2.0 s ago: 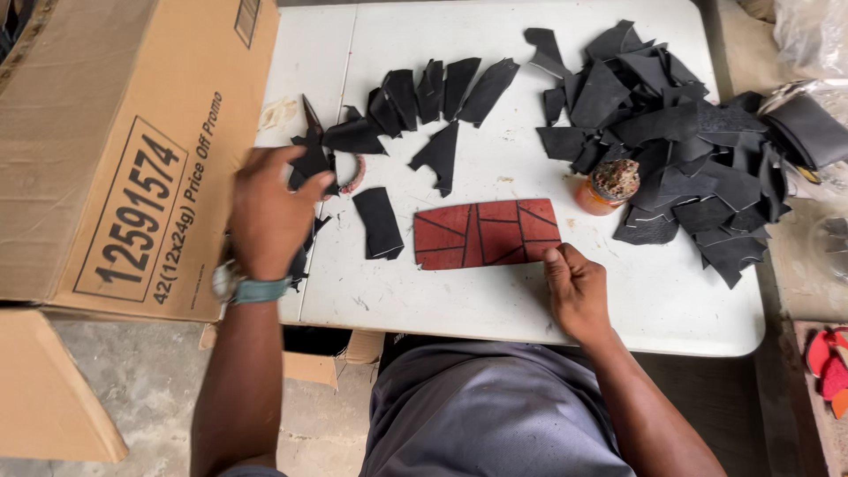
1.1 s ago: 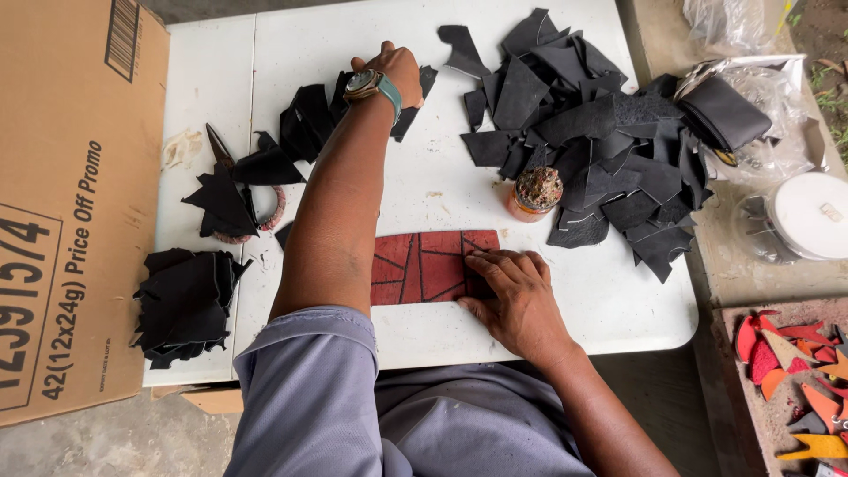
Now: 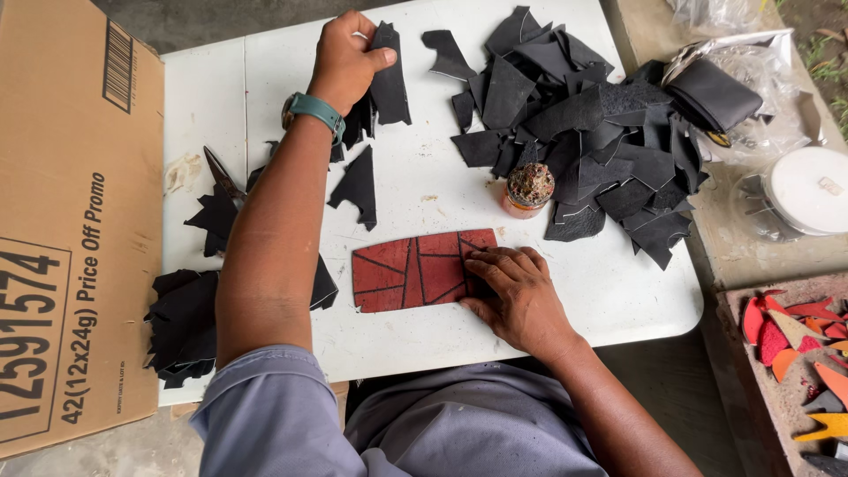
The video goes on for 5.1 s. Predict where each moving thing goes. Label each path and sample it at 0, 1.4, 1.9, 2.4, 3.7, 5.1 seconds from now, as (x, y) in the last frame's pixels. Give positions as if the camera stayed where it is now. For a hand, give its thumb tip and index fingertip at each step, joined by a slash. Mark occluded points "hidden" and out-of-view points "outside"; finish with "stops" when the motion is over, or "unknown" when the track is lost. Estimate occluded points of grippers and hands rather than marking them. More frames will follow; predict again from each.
pair of jagged oblong black leather pieces: (388, 77) (391, 167) (466, 190) (459, 215) (460, 231) (454, 274)
left hand: (392, 54)/(384, 42) (387, 134)/(384, 117) (455, 186)/(452, 173) (444, 226)/(439, 195) (450, 269)/(444, 224) (451, 285)/(448, 254)
right hand: (462, 303)/(468, 260) (413, 155)/(387, 164) (481, 194)/(450, 189) (482, 226)/(478, 209) (476, 274)/(480, 223) (468, 284)/(471, 253)

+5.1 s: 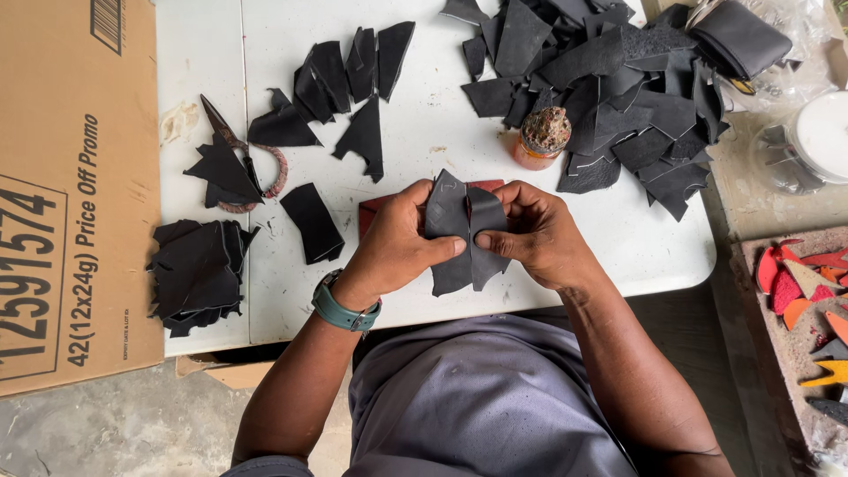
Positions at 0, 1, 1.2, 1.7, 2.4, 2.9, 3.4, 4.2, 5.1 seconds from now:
pair of jagged oblong black leather pieces: (465, 233) (471, 233) (471, 235) (474, 248) (467, 248) (480, 264) (472, 232) (476, 213) (438, 222)
left hand: (461, 243)/(458, 211) (463, 217)/(467, 203) (464, 218)/(466, 202) (469, 225)/(469, 201) (469, 217)/(467, 200) (478, 222)/(481, 211) (465, 236)/(471, 215) (466, 239)/(466, 206) (421, 218)/(414, 199)
right hand: (478, 242)/(483, 209) (493, 220)/(496, 204) (493, 221)/(498, 207) (498, 218)/(497, 204) (491, 220)/(499, 215) (490, 223)/(495, 219) (489, 230)/(487, 204) (486, 239)/(482, 200) (484, 262)/(481, 234)

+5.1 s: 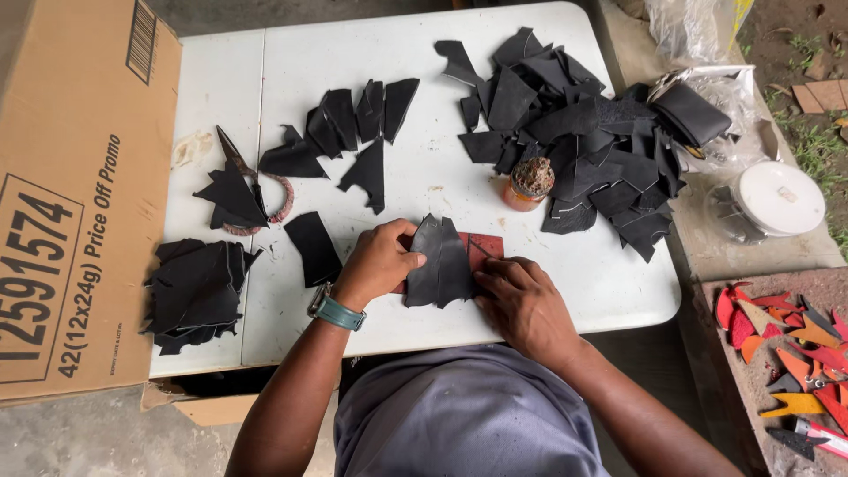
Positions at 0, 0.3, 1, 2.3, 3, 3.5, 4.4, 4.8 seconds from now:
pair of jagged oblong black leather pieces: (439, 262) (441, 269) (444, 269) (191, 285) (202, 280) stops
pair of triangular black leather pieces: (399, 105) (399, 105) (399, 105) (399, 105) (401, 75) (447, 139) (474, 191) (487, 189)
narrow black leather pieces: (370, 110) (370, 110) (370, 110) (370, 110) (372, 75) (390, 94) (440, 147) (456, 156)
overlapping tapered black leather pieces: (333, 123) (333, 123) (333, 123) (333, 123) (333, 123) (405, 134) (391, 140) (411, 150)
pointed black leather scrap with tab: (292, 158) (292, 158) (292, 158) (292, 158) (292, 158) (345, 141) (341, 158) (341, 158)
left hand: (423, 258)/(417, 241) (425, 267)/(411, 239) (425, 265)/(417, 237) (184, 264)/(170, 250) (399, 109)/(392, 113) (435, 162)/(432, 166) (433, 167)/(438, 150) (452, 191)/(446, 165)
right hand: (480, 301)/(479, 274) (499, 302)/(494, 280) (501, 305)/(474, 288) (502, 291)/(475, 254) (511, 290)/(485, 249) (502, 258)/(514, 220) (476, 200)/(480, 170) (488, 212)/(493, 168)

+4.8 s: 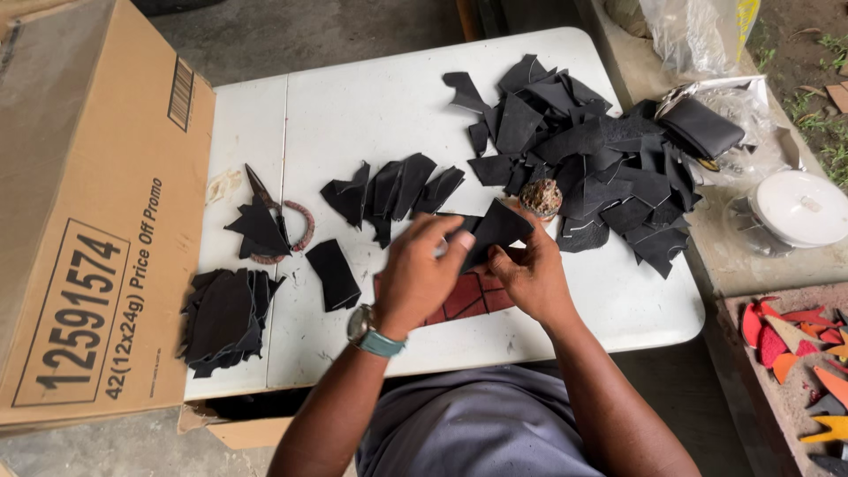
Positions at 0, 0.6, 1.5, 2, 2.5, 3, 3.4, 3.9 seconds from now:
pair of triangular black leather pieces: (490, 232) (484, 250) (489, 255) (485, 239) (487, 244) (479, 265) (493, 275) (494, 282)
left hand: (457, 235)/(451, 211) (459, 258)/(462, 250) (478, 280)/(479, 258) (476, 265)/(468, 243) (480, 287)/(466, 266) (469, 282)/(472, 276) (482, 295)/(488, 265) (482, 304)/(487, 271)
right hand: (493, 253)/(496, 212) (508, 266)/(505, 258) (501, 283)/(502, 257) (506, 284)/(506, 252) (498, 294)/(500, 278) (519, 299)/(522, 252) (499, 303)/(500, 253) (500, 307)/(494, 261)

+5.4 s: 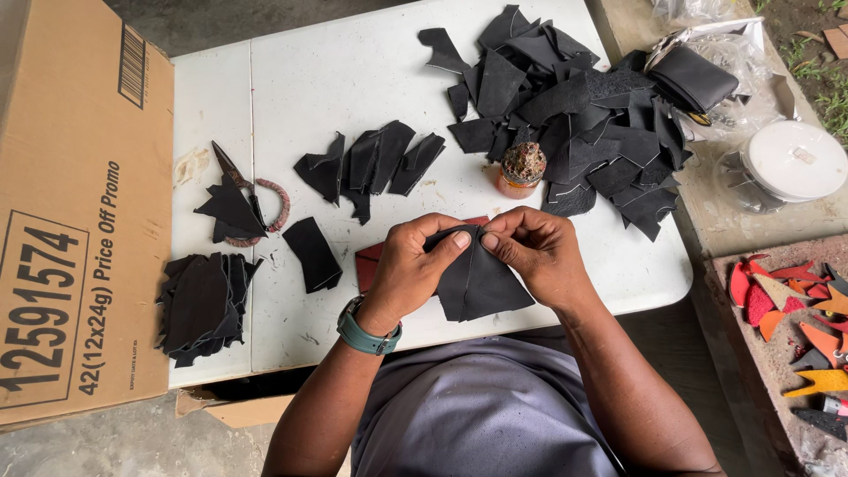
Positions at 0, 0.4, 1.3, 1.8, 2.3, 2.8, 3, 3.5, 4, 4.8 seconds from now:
pair of triangular black leather pieces: (477, 276) (476, 274) (442, 254) (429, 249) (435, 251) (433, 252) (435, 254) (434, 250) (438, 245) (381, 212)
left hand: (467, 236)/(473, 230) (467, 238)/(468, 229) (418, 229)/(419, 218) (424, 227)/(423, 221) (425, 223)/(421, 219) (422, 225)/(421, 223) (424, 251)/(427, 222) (431, 257)/(431, 223) (434, 260)/(435, 223) (373, 190)/(365, 174)
right hand: (489, 239)/(487, 236) (481, 237)/(482, 235) (482, 286)/(482, 238) (435, 276)/(439, 229) (443, 286)/(447, 244) (440, 293)/(440, 258) (438, 307)/(439, 263) (453, 290)/(454, 269) (439, 291)/(444, 259) outside/(408, 442)

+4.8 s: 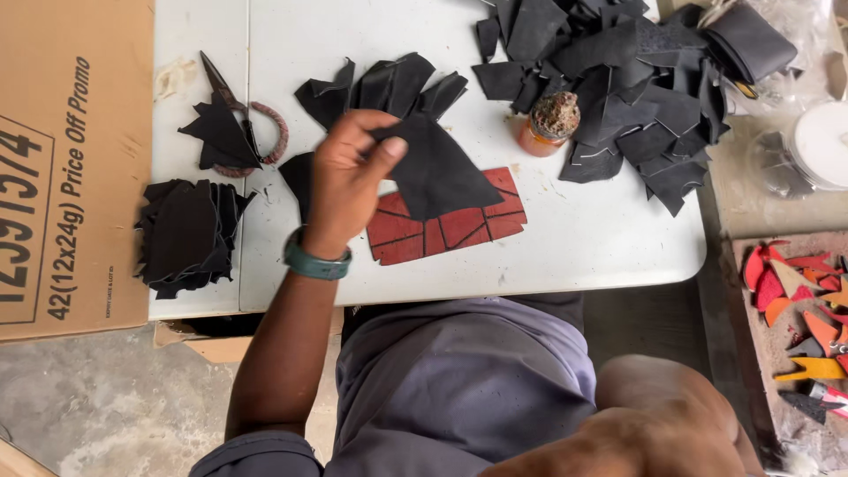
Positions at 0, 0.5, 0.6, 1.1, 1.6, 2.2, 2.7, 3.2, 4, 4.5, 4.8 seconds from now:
pair of triangular black leather pieces: (437, 167) (365, 204) (331, 209) (134, 253) (194, 255) stops
narrow black leather pieces: (441, 95) (441, 95) (441, 95) (441, 95) (441, 95) (464, 111) (469, 103) (469, 101) (484, 131) (501, 135) (515, 146)
overlapping tapered black leather pieces: (394, 85) (394, 85) (394, 85) (394, 85) (394, 85) (394, 85) (394, 85) (416, 100) (450, 123) (466, 115) (472, 114)
left hand: (407, 146)/(401, 127) (362, 162)/(328, 124) (347, 166)/(311, 132) (162, 196)/(155, 180) (239, 136)/(213, 116) (453, 111)/(456, 102) (452, 118)/(447, 111) (472, 97)/(465, 74) (469, 102)/(477, 87) (477, 90)/(479, 87) (455, 127)/(480, 111)
right hand: (464, 459)/(445, 416) (387, 207)/(423, 105) (369, 216)/(383, 123) (475, 213)/(475, 210) (510, 179)/(512, 214) (486, 199)/(498, 231) (481, 217)/(475, 206) (474, 224)/(466, 208) (467, 148)/(496, 111) (485, 155)/(502, 122) (498, 172)/(516, 134)

